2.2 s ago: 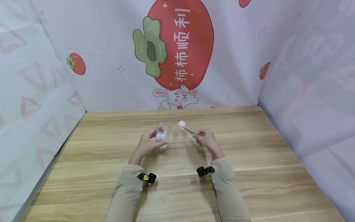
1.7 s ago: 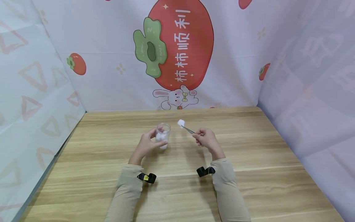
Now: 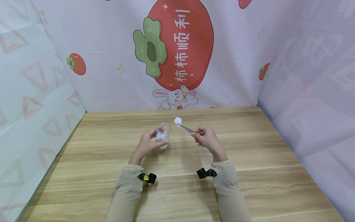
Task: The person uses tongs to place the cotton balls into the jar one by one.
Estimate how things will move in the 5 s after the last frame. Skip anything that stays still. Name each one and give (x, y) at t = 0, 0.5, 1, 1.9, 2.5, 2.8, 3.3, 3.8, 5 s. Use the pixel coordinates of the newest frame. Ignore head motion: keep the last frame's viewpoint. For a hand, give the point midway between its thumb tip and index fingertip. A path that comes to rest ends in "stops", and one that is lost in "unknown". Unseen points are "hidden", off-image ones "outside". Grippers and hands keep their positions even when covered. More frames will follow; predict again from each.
metal tweezers: (187, 129) (187, 129) (185, 130) (182, 131) (180, 133) stops
white cotton ball: (177, 121) (177, 121) (174, 121) (171, 122) (169, 125) (167, 126) (167, 128) (167, 128) (165, 133)
right hand: (193, 136) (192, 136) (190, 137) (187, 138) (186, 140) stops

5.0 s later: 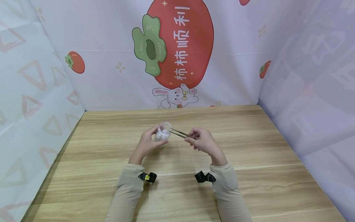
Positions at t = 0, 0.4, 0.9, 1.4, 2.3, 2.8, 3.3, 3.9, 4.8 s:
metal tweezers: (180, 134) (181, 134) (182, 132) (187, 129) (192, 129) (194, 132) (197, 141) stops
right hand: (187, 141) (187, 140) (187, 139) (192, 136) (194, 136) (196, 139) (197, 144) stops

